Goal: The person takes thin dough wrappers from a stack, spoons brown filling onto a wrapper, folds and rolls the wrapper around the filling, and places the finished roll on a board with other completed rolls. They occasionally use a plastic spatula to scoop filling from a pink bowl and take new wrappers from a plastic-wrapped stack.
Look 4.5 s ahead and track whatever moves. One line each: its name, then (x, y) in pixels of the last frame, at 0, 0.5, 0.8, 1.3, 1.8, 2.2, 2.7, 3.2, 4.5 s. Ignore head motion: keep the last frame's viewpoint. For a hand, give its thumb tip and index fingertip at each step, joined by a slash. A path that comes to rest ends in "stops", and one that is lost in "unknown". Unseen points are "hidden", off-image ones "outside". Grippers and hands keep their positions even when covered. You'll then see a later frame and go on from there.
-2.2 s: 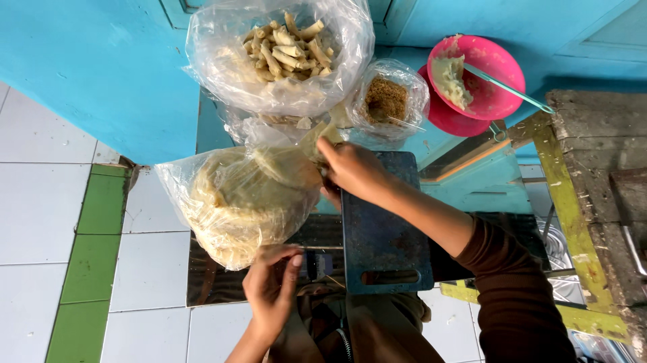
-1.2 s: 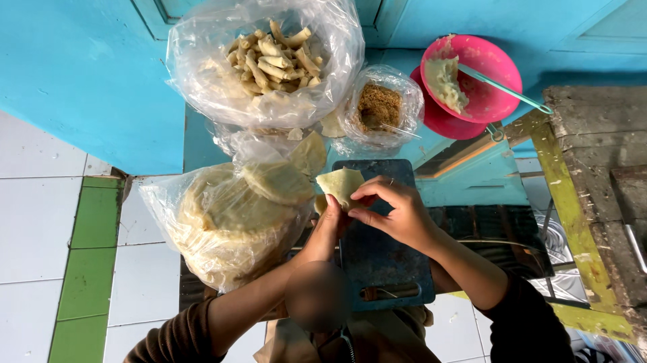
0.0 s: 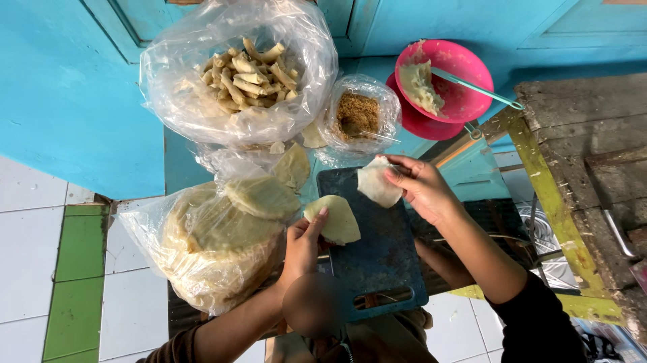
small stack of cut wrappers: (334, 219) (311, 203) (312, 203) (344, 225) (356, 233) (357, 234) (357, 221) (354, 218) (330, 203)
thin dough wrapper: (380, 183) (359, 181) (358, 180) (360, 185) (359, 185) (357, 186) (357, 189) (358, 183) (358, 183)
left hand: (322, 211)/(337, 218) (305, 208)/(318, 206) (305, 204)/(317, 209) (346, 225)/(353, 222) (360, 241)/(365, 230) (361, 243)/(366, 233) (364, 220)/(362, 214) (356, 219)/(358, 209) (316, 233)/(333, 196)
right hand: (389, 171)/(380, 156) (366, 204)/(347, 189) (365, 204)/(347, 188) (366, 165)/(357, 162) (355, 166)/(356, 168) (358, 169)/(358, 169) (355, 167)/(352, 165) (361, 161)/(357, 155) (336, 230)/(341, 214)

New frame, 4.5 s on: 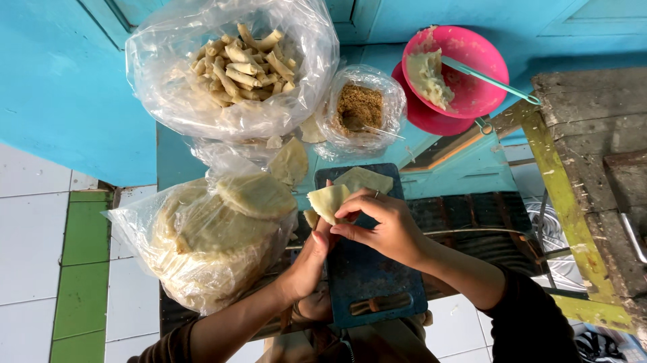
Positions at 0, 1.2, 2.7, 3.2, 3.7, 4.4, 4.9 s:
small stack of cut wrappers: (329, 202) (336, 214) (317, 207) (309, 202) (304, 200) (311, 204) (318, 203)
thin dough wrapper: hidden hidden (351, 196) (372, 185) (384, 162) (360, 190) (356, 188)
left hand: (312, 234)/(333, 193) (328, 220)/(345, 206) (292, 204)/(317, 182) (273, 204)/(296, 179) (272, 203)/(294, 177) (279, 203)/(302, 179) (289, 205)/(310, 180)
right hand: (334, 231)/(339, 214) (347, 218)/(340, 213) (379, 179)/(369, 180) (406, 160)/(391, 162) (385, 170)/(389, 166) (355, 214)/(347, 205) (362, 209)/(361, 197)

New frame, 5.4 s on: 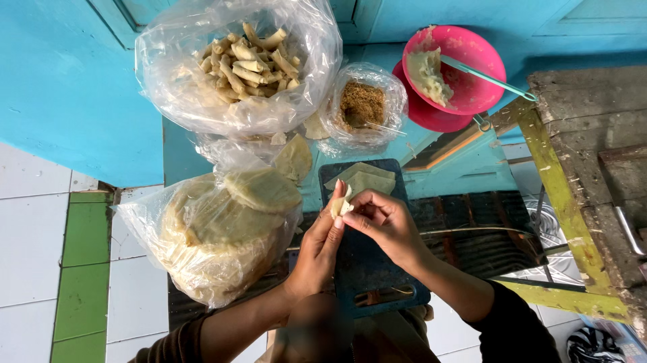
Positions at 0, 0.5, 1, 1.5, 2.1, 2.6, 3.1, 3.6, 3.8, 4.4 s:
small stack of cut wrappers: (341, 204) (334, 208) (319, 194) (306, 188) (313, 192) (318, 197) (318, 198) (309, 193) (312, 195) (331, 204)
thin speckled dough wrapper: hidden (381, 204) (454, 172) (369, 197) (360, 202) (361, 202) (362, 203) (361, 199) (363, 199) (366, 193)
left hand: (342, 222)/(343, 189) (307, 201)/(326, 180) (296, 200)/(310, 174) (282, 196)/(293, 167) (287, 199)/(298, 170) (292, 200)/(307, 176) (291, 202)/(306, 178) (278, 199)/(293, 174) (284, 199)/(297, 174) (302, 203)/(323, 183)
right hand: (353, 217)/(352, 209) (413, 180)/(408, 180) (467, 159)/(473, 156) (352, 213)/(351, 207) (381, 183)/(385, 174) (373, 195)/(381, 187) (375, 192)/(380, 184) (372, 193)/(375, 186) (376, 194)/(377, 186) (377, 196)/(385, 187)

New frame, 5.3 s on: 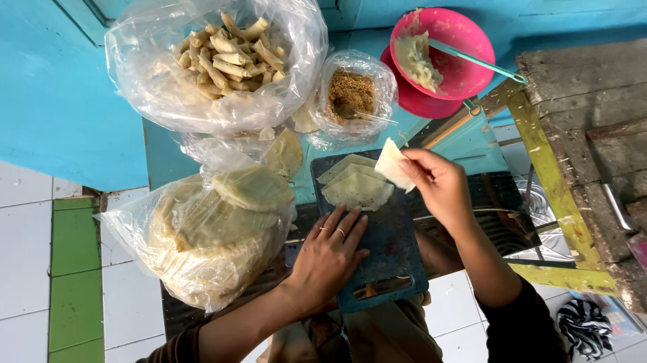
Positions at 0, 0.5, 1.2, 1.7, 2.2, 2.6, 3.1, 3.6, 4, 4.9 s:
plastic bag of round wrappers: (208, 240) (208, 240) (208, 240) (208, 240) (208, 240) (208, 240) (208, 240) (208, 240) (208, 240) (226, 236)
small stack of cut wrappers: (394, 166) (357, 196) (354, 205) (354, 205) hidden hidden hidden hidden hidden hidden
fan-shaped dough wrapper: (283, 153) (283, 153) (288, 148) (286, 148) (362, 209) (367, 204) (356, 206) (364, 206) (363, 216) (363, 216)
left hand: (366, 252)/(365, 216) (369, 260)/(366, 234) (281, 149)/(267, 140) (282, 144)/(267, 131) (363, 204)/(363, 195) (359, 212)/(356, 187) (343, 206)/(336, 180) (342, 208)/(342, 183) (311, 190)/(290, 162) (219, 162)/(233, 161)
right hand: (399, 166)/(396, 156) (366, 222)/(348, 204) (372, 203)/(368, 189) (377, 200)/(376, 183) (378, 210)/(378, 174) (376, 201)/(373, 194) (365, 203)/(364, 196) (375, 200)/(378, 186) (377, 197)/(383, 176) (266, 153)/(251, 154)

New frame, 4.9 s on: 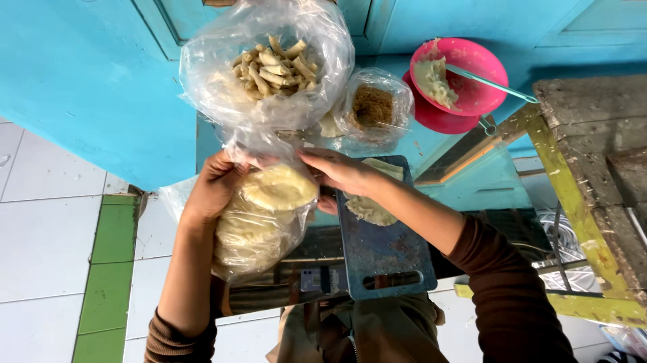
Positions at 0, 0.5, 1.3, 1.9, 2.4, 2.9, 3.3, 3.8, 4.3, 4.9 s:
plastic bag of round wrappers: (255, 217) (253, 220) (253, 216) (250, 218) (252, 220) (258, 221) (246, 225) (242, 223) (244, 212) (231, 209)
thick stack of cut wrappers: (279, 188) (297, 187) hidden hidden (346, 144) (369, 111) (307, 136) (315, 156) (315, 156) (302, 155)
left hand: (255, 155)/(266, 155) (279, 157)/(282, 123) (316, 161)/(307, 160) (319, 174)/(314, 165) (295, 153)/(273, 147) (287, 180)/(268, 177) (250, 168)/(229, 179) (259, 153)/(238, 147) (260, 124)/(243, 118) (275, 132)/(270, 118)
right hand: (295, 153)/(281, 154) (331, 143)/(327, 145) (343, 144)/(340, 140) (303, 194)/(299, 174) (350, 139)/(345, 137) (382, 112)/(373, 100) (326, 152)/(317, 127) (267, 210)/(261, 171) (263, 172)/(250, 171) (307, 165)/(312, 150)

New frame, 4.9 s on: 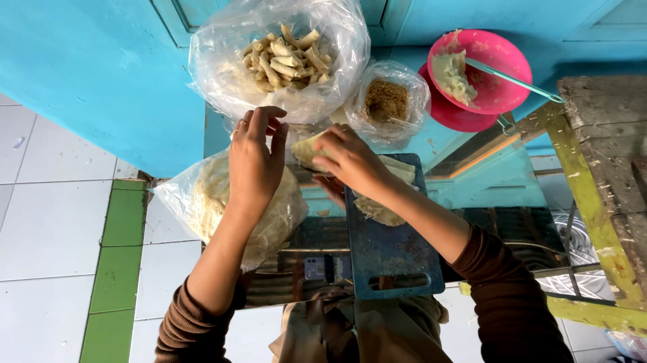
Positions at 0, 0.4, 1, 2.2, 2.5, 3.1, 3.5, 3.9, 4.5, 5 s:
thick stack of cut wrappers: (311, 150) (324, 156) (323, 150) stops
small stack of cut wrappers: hidden hidden (349, 123) (386, 226) (383, 225) (371, 235) (359, 218) (336, 194) (337, 196) (346, 199)
thin dough wrapper: hidden hidden hidden hidden hidden (402, 231) (425, 217) (403, 208) (394, 215) (381, 224)
left hand: (284, 126)/(280, 111) (312, 147)/(302, 133) (339, 178)/(326, 153) (360, 233)/(388, 207) (392, 254)/(390, 213) (367, 226)/(385, 211) (334, 207)/(358, 194) (309, 193)/(329, 171) (313, 194)/(330, 174) (311, 194)/(340, 174)
right hand: (316, 160)/(322, 145) (321, 147)/(324, 146) (362, 98)/(354, 99) (379, 246)/(387, 238) (386, 241)/(386, 235) (427, 225)/(415, 222) (458, 210)/(440, 202) (421, 213)/(421, 198) (384, 232)/(372, 212) (393, 223)/(393, 209)

